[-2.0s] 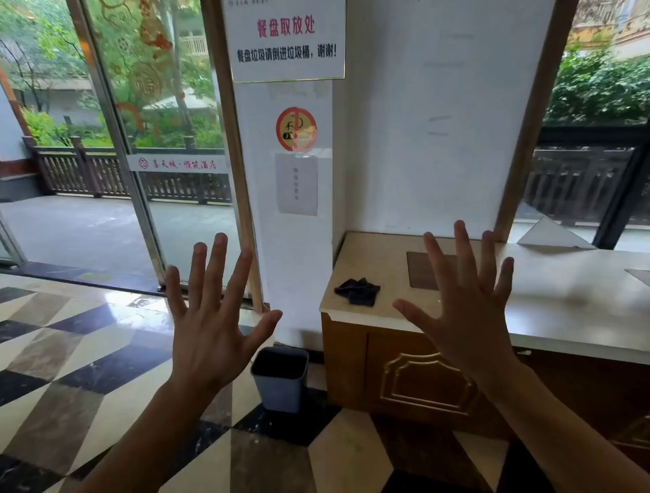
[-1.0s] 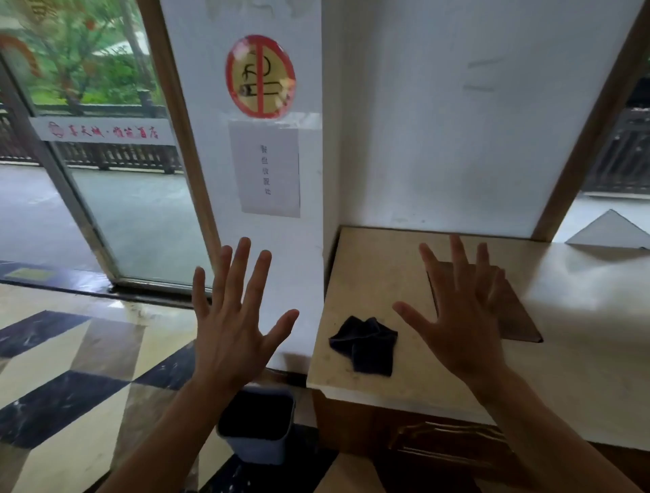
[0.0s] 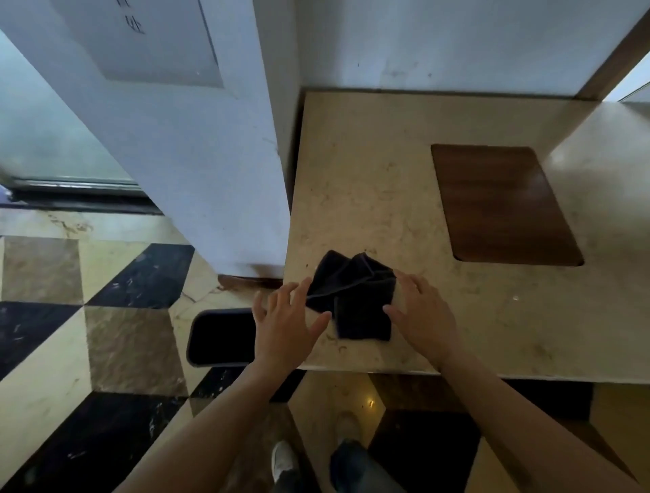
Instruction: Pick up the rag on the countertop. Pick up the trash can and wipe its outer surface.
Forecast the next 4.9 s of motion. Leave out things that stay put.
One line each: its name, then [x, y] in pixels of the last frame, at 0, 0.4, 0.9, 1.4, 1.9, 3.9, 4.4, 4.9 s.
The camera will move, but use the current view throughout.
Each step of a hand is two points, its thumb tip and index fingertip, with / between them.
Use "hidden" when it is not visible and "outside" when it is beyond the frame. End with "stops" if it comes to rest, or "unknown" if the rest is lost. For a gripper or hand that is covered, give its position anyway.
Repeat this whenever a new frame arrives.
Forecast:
dark blue rag: [353, 295] [353, 295] [353, 285] [309, 270] [165, 340] [271, 354] [278, 355] [285, 357]
gray plastic trash can: [223, 338] [223, 338] [223, 338] [223, 338] [223, 338] [223, 338] [223, 338] [231, 363]
left hand: [328, 310]/[305, 278] [336, 295]/[312, 272] [333, 294]/[313, 277] [264, 271]/[212, 217] [109, 315]/[101, 302] [264, 371]/[265, 362] [217, 367]/[213, 356] [221, 373]/[213, 379]
right hand: [386, 304]/[397, 270] [379, 295]/[400, 286] [363, 266]/[362, 260] [303, 225]/[281, 221] [166, 316]/[137, 293] [276, 349]/[281, 337] unknown

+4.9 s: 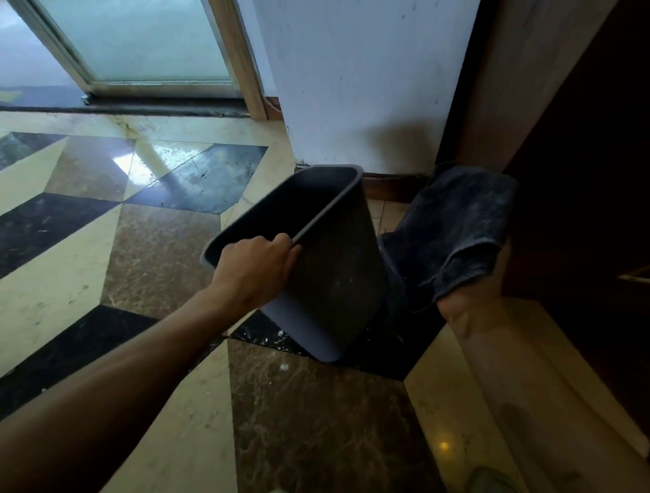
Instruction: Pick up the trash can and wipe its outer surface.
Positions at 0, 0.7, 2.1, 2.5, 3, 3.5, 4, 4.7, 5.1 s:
dark blue rag: [452, 232] [341, 272] [296, 278] [363, 284] [358, 289] [346, 284] [374, 272] [393, 252] [277, 229]
gray plastic trash can: [310, 262] [292, 284] [302, 290] [290, 288] [283, 290] [288, 294] [284, 254] [274, 263] [294, 267]
left hand: [296, 246]/[277, 257] [281, 258]/[275, 287] [262, 268]/[258, 304] [261, 275]/[258, 301] [291, 202]/[288, 207] [284, 190]/[278, 203] [250, 236]/[247, 237] [205, 214]/[210, 238] [242, 226]/[249, 237]
right hand: [485, 235]/[449, 217] [345, 271]/[357, 246] [288, 277]/[297, 243] [362, 285]/[378, 269] [362, 292]/[379, 278] [329, 277]/[358, 270] [380, 267]/[368, 269] [415, 231]/[397, 228] [242, 228]/[247, 196]

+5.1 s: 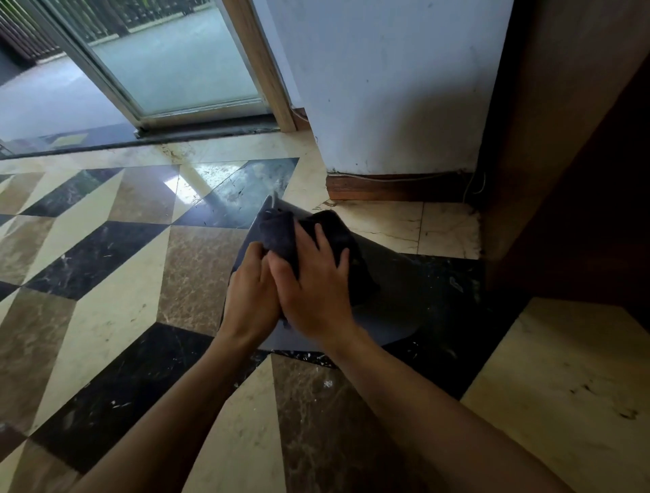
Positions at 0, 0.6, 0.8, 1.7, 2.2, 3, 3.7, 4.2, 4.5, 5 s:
dark blue rag: [310, 249] [401, 269] [371, 255] [405, 276] [395, 300] [423, 328] [312, 284] [405, 281] [362, 305] [374, 254]
gray plastic trash can: [330, 285] [317, 277] [321, 278] [311, 285] [303, 301] [317, 298] [346, 295] [333, 292] [338, 288] [336, 303]
left hand: [274, 249]/[282, 259] [261, 246]/[273, 258] [274, 251]/[284, 264] [254, 234]/[263, 245] [255, 210]/[258, 220] [257, 266]/[266, 274] [281, 277]/[299, 283] [288, 280]/[298, 264] [310, 279]/[326, 268] [279, 296]/[285, 280]
right hand: [273, 253]/[277, 217] [401, 262]/[397, 268] [358, 243]/[355, 242] [400, 267]/[405, 268] [386, 306]/[397, 290] [417, 320]/[415, 322] [293, 288]/[293, 261] [399, 281]/[402, 277] [345, 313]/[348, 287] [365, 255]/[367, 245]

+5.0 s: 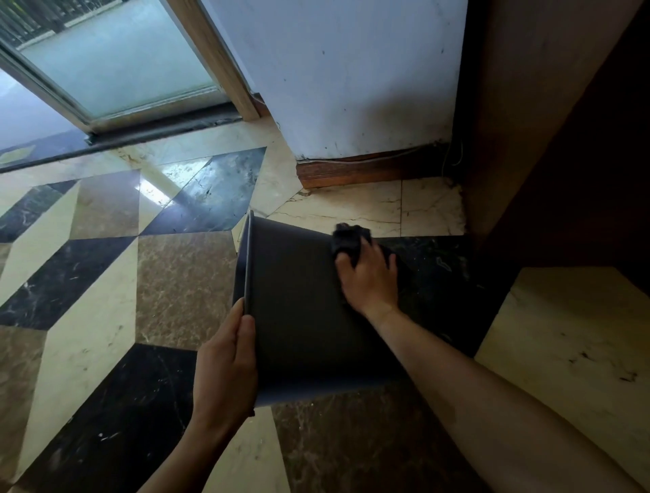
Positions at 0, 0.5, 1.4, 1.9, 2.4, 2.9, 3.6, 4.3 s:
dark blue rag: [352, 247] [420, 282] [423, 278] [419, 272] [304, 237] [398, 259] [374, 249] [412, 317]
gray plastic trash can: [315, 310] [317, 306] [312, 273] [313, 279] [303, 283] [297, 282] [297, 286] [280, 310]
left hand: [249, 314]/[255, 292] [253, 252]/[268, 270] [235, 275]/[239, 280] [245, 228]/[257, 239] [262, 241]/[277, 248] [225, 239]/[247, 246] [216, 258]/[242, 260] [209, 206]/[213, 235]
right hand: [343, 249]/[344, 237] [410, 279]/[413, 285] [428, 265]/[421, 283] [416, 261]/[409, 273] [298, 245]/[297, 226] [392, 258]/[392, 270] [368, 243]/[367, 246] [400, 316]/[398, 319]

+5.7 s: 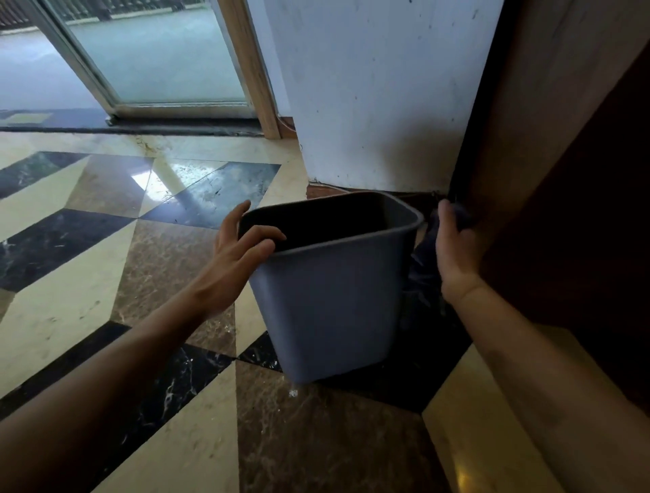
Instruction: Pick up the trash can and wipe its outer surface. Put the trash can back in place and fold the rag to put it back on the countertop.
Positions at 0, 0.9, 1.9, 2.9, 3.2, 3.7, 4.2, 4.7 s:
dark blue rag: [432, 254] [435, 237] [436, 230] [348, 192] outside hidden hidden hidden
gray plastic trash can: [330, 285] [339, 237] [342, 235] [336, 212] stops
left hand: [268, 244]/[283, 238] [258, 249]/[259, 212] [260, 223]/[270, 213] [326, 154]/[323, 130] unknown
right hand: [439, 205]/[437, 227] [421, 213]/[435, 221] [424, 207]/[436, 213] [356, 184]/[351, 193] outside unknown

